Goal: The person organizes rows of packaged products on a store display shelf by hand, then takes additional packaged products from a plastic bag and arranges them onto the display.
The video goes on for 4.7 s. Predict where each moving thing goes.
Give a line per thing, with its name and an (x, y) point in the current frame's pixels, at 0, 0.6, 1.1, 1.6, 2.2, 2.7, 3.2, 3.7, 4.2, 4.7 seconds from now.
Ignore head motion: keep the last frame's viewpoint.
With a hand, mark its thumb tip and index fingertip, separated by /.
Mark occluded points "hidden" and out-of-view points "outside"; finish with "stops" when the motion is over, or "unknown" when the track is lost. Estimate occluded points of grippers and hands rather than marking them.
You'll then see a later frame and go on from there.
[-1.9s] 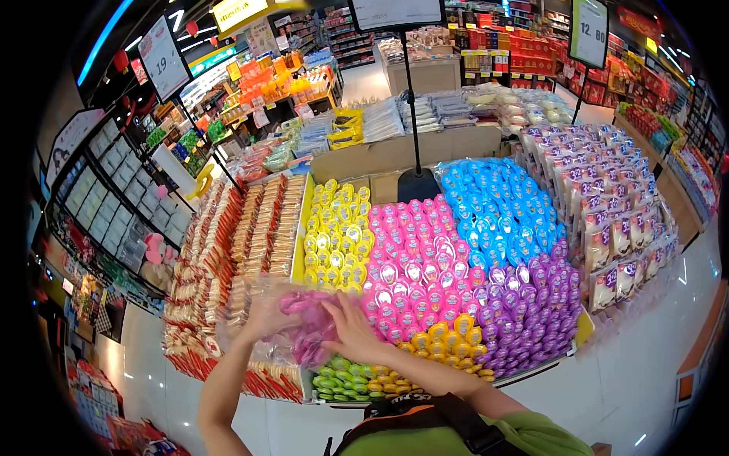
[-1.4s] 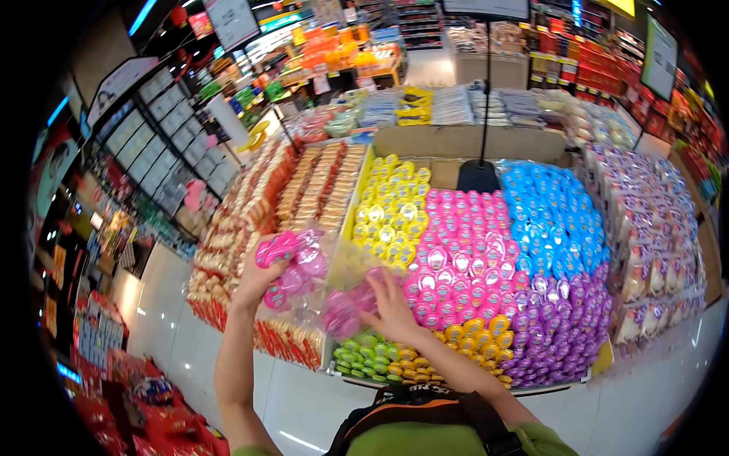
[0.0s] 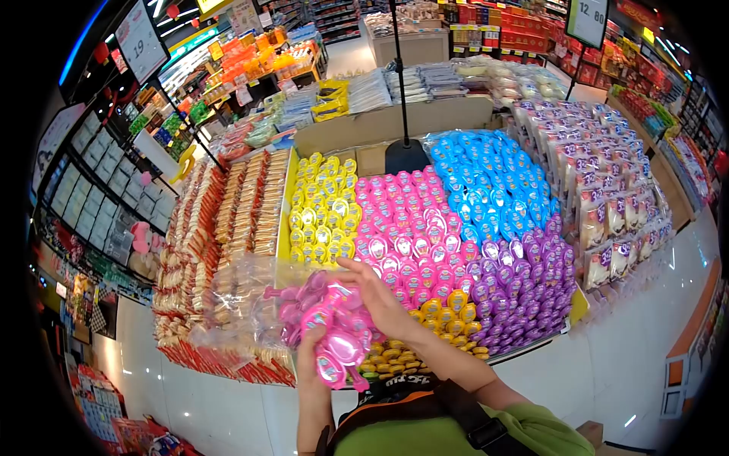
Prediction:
bunch of pink candy packs: (339, 340) (352, 343) (365, 338) (359, 348) (364, 341) (358, 315) (358, 301) (360, 303) (360, 302) (371, 303)
pink paddle-shaped candy pack: hidden hidden (376, 287) (366, 298) (400, 265) (415, 138) (418, 151) (425, 165) (417, 156) (412, 153)
left hand: (318, 328)/(327, 308) (344, 332)/(348, 321) (357, 326)/(362, 317) (348, 336)/(354, 320) (354, 327)/(366, 319) (350, 303)/(353, 293) (346, 301)/(350, 293) (350, 309)/(351, 296) (358, 298)/(353, 286) (364, 289)/(365, 283)
right hand: (349, 289)/(338, 268) (349, 312)/(348, 294) (373, 289)/(378, 279) (382, 313)/(379, 283) (400, 266)/(392, 257) (417, 133)/(413, 128) (415, 149)/(413, 145) (417, 165)/(415, 153) (402, 145)/(405, 141) (366, 271)/(362, 261)

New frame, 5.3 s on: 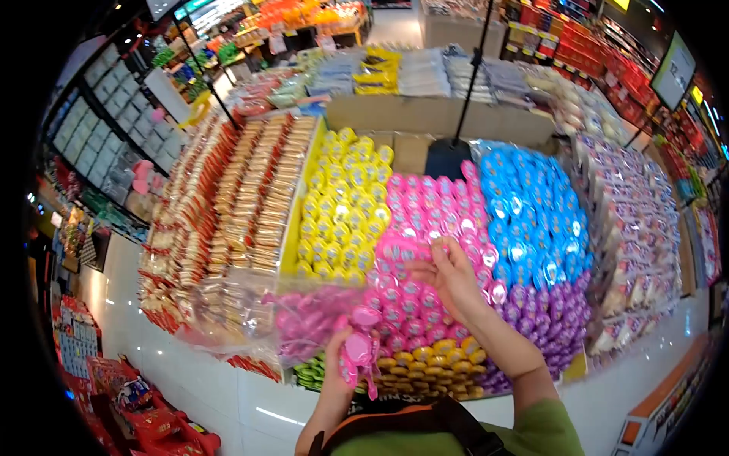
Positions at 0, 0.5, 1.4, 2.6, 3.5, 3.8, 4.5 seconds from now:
bunch of pink candy packs: (360, 348) (377, 361) (392, 371) (390, 354) (381, 353) (374, 346) (373, 342)
pink paddle-shaped candy pack: (404, 251) (379, 313) (463, 158) (454, 175) stops
pink paddle-shaped candy pack: hidden hidden hidden hidden (420, 192) (444, 132) (442, 150)
left hand: (351, 336)/(364, 327) (368, 341)/(381, 330) (386, 351)/(398, 349) (378, 342)/(385, 336) (378, 333)/(380, 314) (368, 321)/(371, 306) (367, 320)/(369, 307)
right hand: (434, 248)/(427, 251) (396, 327)/(393, 304) (463, 148)/(460, 145) (453, 168)/(452, 164) (425, 193)/(423, 180) (451, 126)/(451, 121) (443, 151)/(441, 137)

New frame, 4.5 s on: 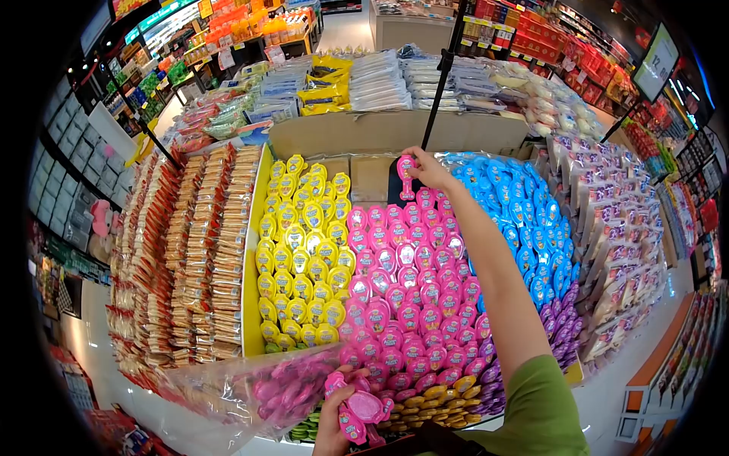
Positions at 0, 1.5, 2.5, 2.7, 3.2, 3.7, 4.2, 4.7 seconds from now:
bunch of pink candy packs: (360, 408) (366, 420) (366, 420) (366, 422) (376, 418) (373, 424) (366, 425) (354, 407)
pink paddle-shaped candy pack: (407, 172) (408, 197) stops
pink paddle-shaped candy pack: hidden hidden hidden hidden (371, 390) (362, 376) (399, 189) (390, 183)
left hand: (350, 388)/(349, 370) (352, 398)/(356, 387) (350, 399)/(354, 389) (351, 400)/(355, 391) (350, 391)/(359, 382) (353, 393)/(364, 382) (357, 400)/(365, 386) (335, 376)/(345, 372)
right hand: (408, 173)/(404, 155) (415, 215)/(419, 207) (416, 203)/(418, 202) (417, 197)/(418, 194) (385, 395)/(382, 382) (376, 376)/(366, 363) (402, 194)/(406, 176) (387, 179)/(382, 168)

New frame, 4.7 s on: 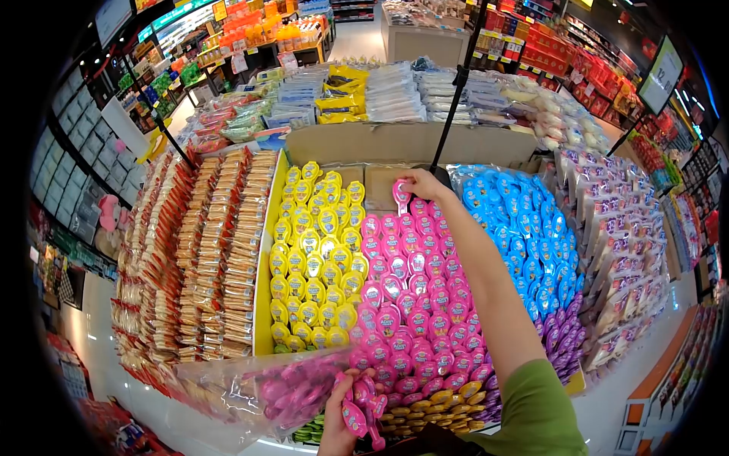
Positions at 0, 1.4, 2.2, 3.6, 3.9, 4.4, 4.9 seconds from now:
bunch of pink candy packs: (363, 408) (376, 409) (370, 435) (364, 418) (379, 415) (383, 429) (384, 434)
pink paddle-shaped candy pack: hidden (367, 382) (398, 350) (386, 206) stops
left hand: (346, 377)/(355, 373) (336, 379)/(356, 382) (362, 407)/(366, 400) (349, 388)/(362, 385) (351, 387)/(364, 379) (365, 400)/(364, 376) (367, 408)/(377, 388)
right hand: (400, 189)/(395, 178) (377, 387)/(374, 373) (398, 362)/(389, 335) (389, 202)/(383, 188) (365, 367)/(359, 353) (375, 401)/(373, 398) (379, 395)/(371, 384)

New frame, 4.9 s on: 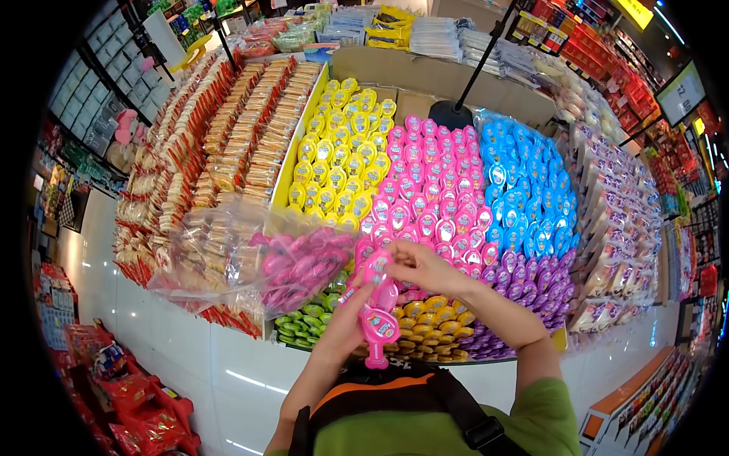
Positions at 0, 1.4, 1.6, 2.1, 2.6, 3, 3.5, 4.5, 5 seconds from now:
bunch of pink candy packs: (380, 319) (369, 290) (364, 293) (375, 313) (376, 325) (379, 315) (364, 279) (368, 249) hidden
pink paddle-shaped candy pack: (376, 268) (399, 119) stops
pink paddle-shaped candy pack: (380, 328) (372, 295) (365, 295) (375, 304) (400, 254) (416, 186) (414, 89) (400, 104) (400, 104)
pink paddle-shaped candy pack: hidden hidden hidden hidden hidden hidden (365, 262) (366, 224) (433, 119)
pink paddle-shaped candy pack: hidden hidden hidden hidden hidden hidden (363, 298) (368, 268) (372, 277)
left hand: (370, 283)/(382, 268) (359, 256)/(375, 256) (343, 253)/(366, 254) (339, 265)/(369, 263) (374, 283)/(379, 273) (380, 290)/(381, 268) (364, 261)/(365, 246) (364, 230)/(352, 210) (367, 237)/(371, 226)
right hand: (385, 268)/(379, 258) (403, 119)/(402, 108) (394, 117)/(393, 107) (377, 322)/(376, 291) (406, 253)/(401, 244) (429, 178)/(426, 172) (418, 88)/(420, 80) (366, 166)/(368, 170) (429, 108)/(434, 107)

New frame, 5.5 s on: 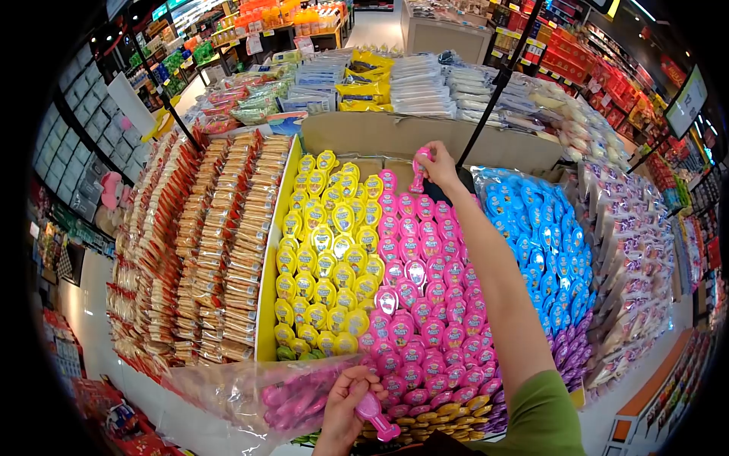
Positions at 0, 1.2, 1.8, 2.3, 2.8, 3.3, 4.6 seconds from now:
pink paddle-shaped candy pack: (421, 165) (406, 185) stops
pink paddle-shaped candy pack: (372, 413) (371, 391) (385, 361) (444, 168) (424, 179) (423, 188) (423, 188)
left hand: (363, 383)/(366, 371) (350, 368)/(347, 343) (372, 378)/(386, 370) (393, 398)/(417, 386) (369, 396)/(391, 386) (358, 430)/(374, 411) (341, 433)/(346, 391)
right hand: (415, 156)/(424, 149) (369, 272)/(367, 263) (375, 363)/(376, 341) (447, 166)/(447, 154) (429, 177)/(425, 167) (432, 177)/(428, 166) (429, 455)/(418, 449)

